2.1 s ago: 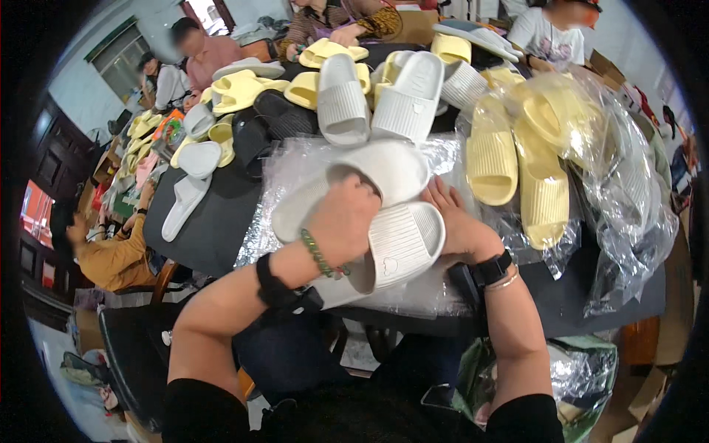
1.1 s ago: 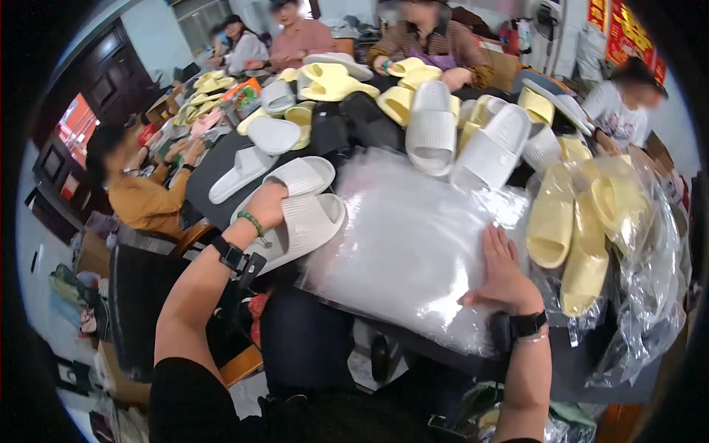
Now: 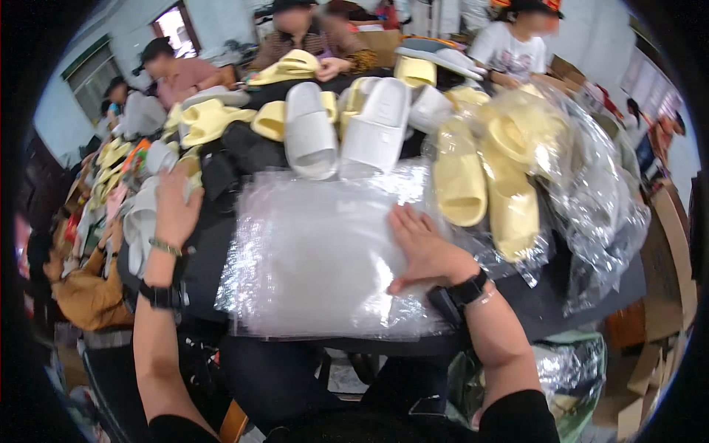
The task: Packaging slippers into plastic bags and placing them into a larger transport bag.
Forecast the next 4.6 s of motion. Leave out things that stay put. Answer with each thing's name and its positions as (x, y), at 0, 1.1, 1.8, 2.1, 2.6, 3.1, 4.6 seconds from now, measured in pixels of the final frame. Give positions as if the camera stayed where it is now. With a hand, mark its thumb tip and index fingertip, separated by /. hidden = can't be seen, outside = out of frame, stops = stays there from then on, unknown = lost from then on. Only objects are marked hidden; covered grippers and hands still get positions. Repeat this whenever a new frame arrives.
pair of light grey slippers: hidden (646, 195) (646, 195) (636, 167) (670, 159) (273, 286) (267, 259)
clear plastic bag: hidden (649, 192) (649, 192) (638, 169) (668, 171) (303, 285) (358, 247)
right hand: (399, 289)/(399, 212) (542, 199)/(570, 133) (568, 181)/(589, 134) (585, 166)/(587, 155) (634, 149)/(634, 137) (440, 252)/(387, 225) (460, 208)/(478, 184)

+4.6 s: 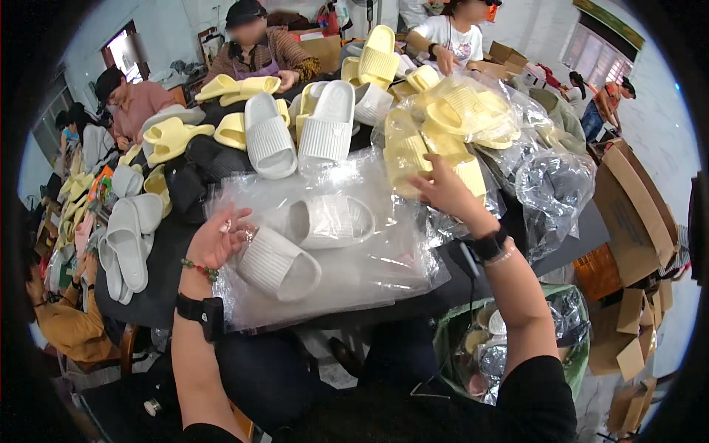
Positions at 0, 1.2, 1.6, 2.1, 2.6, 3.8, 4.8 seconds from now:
pair of light grey slippers: (295, 238) (295, 238) (295, 238) (295, 238) (278, 235) (206, 253) (310, 219)
clear plastic bag: (327, 227) (304, 228) (298, 240) stops
left hand: (224, 200)/(245, 213) (379, 326)/(397, 292) (259, 232)/(253, 206) (215, 256)/(221, 238) (252, 259)/(257, 209) (199, 244)/(196, 240) (303, 226)/(302, 223)
right hand: (411, 182)/(425, 160) (368, 167)/(371, 134) (358, 253)/(360, 195) unknown

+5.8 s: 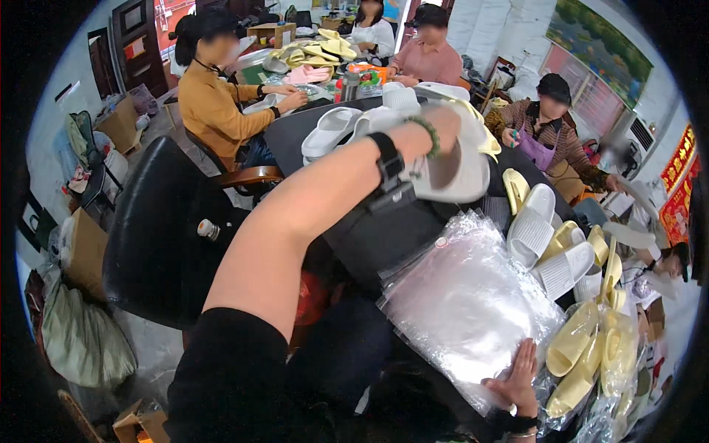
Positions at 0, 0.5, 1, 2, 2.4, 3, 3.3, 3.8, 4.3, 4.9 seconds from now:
pair of light grey slippers: (449, 157) (406, 145) stops
left hand: (441, 145)/(446, 139) (311, 108)/(308, 101) (284, 194)/(284, 189) (226, 189)/(225, 192) (288, 221)/(282, 207) (385, 226)/(396, 207) (466, 332)/(498, 304) (429, 342)/(476, 318) (452, 359)/(486, 338) (453, 359)/(482, 333)
right hand: (481, 387)/(529, 341) (483, 386)/(529, 339) (501, 390)/(534, 348) (521, 387)/(541, 348) (514, 380)/(535, 345) (486, 382)/(530, 344) (478, 377)/(523, 338) (473, 384)/(524, 345) (492, 381)/(532, 352) (556, 441)/(588, 440)

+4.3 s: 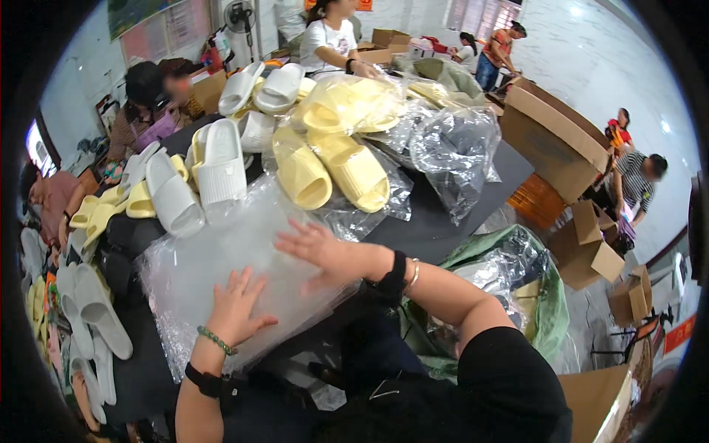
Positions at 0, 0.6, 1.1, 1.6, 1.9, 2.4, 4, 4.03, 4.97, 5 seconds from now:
pair of black slippers: (454, 144) (454, 144) (462, 142) (462, 141) (466, 143) (477, 141) (218, 287) stops
clear plastic bag: (456, 158) (456, 158) (464, 146) (465, 146) (467, 147) (474, 147) (230, 291) (230, 290) (222, 287) (222, 287)
right hand: (307, 287)/(283, 236) (435, 186)/(453, 147) (443, 172)/(461, 144) (452, 171)/(456, 144) (454, 171)/(453, 151) (486, 163)/(485, 144) (311, 283)/(303, 228) (310, 283)/(302, 228) (329, 285)/(302, 230) (329, 280)/(300, 232)

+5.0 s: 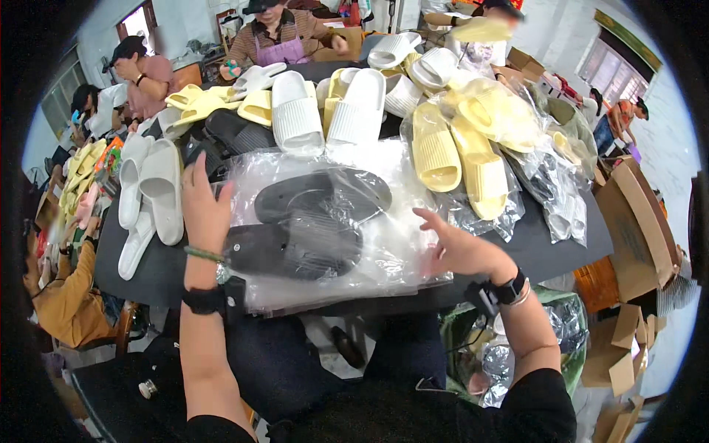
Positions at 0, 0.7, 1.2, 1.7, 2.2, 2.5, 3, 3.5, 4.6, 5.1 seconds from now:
left hand: (231, 181)/(213, 154) (381, 302)/(408, 278) (372, 298)/(392, 264) (368, 294)/(392, 266) (365, 300)/(390, 270) (364, 299)/(389, 268) (365, 297)/(384, 271) (370, 303)/(404, 286) (369, 310)/(396, 273) (281, 207)/(275, 190)
right hand: (427, 260)/(421, 205) (394, 164)/(393, 151) (381, 163)/(386, 156) (385, 160)/(385, 159) (390, 161)/(389, 160) (392, 162)/(390, 161) (385, 160)/(384, 156) (397, 150)/(393, 151) (426, 249)/(432, 193) (391, 257)/(409, 209)

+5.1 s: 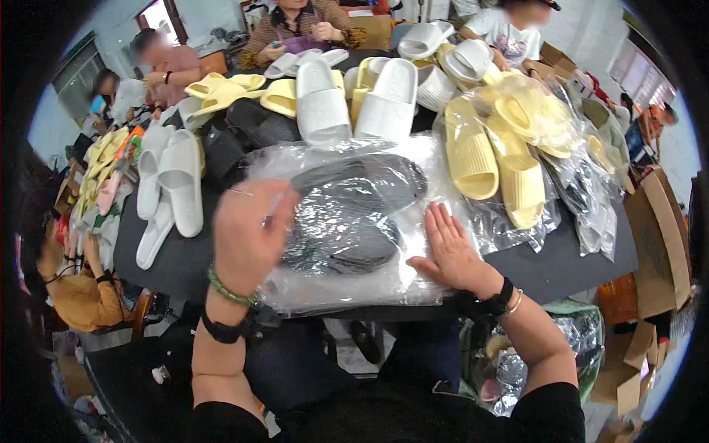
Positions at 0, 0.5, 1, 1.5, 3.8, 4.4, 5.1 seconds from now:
pair of black slippers: (346, 214) (346, 214) (350, 216) (356, 207) (250, 155) (327, 212) (280, 210)
clear plastic bag: (349, 221) (349, 221) (348, 229) (364, 218) (368, 226) stops
left hand: (295, 212)/(287, 193) (277, 244)/(284, 213) (328, 223)/(338, 188) (326, 212)/(334, 195) (184, 172)/(189, 147) (311, 210)/(309, 199) (267, 206)/(269, 200)
right hand: (411, 261)/(431, 211) (405, 261)/(424, 211) (394, 261)/(413, 211) stops

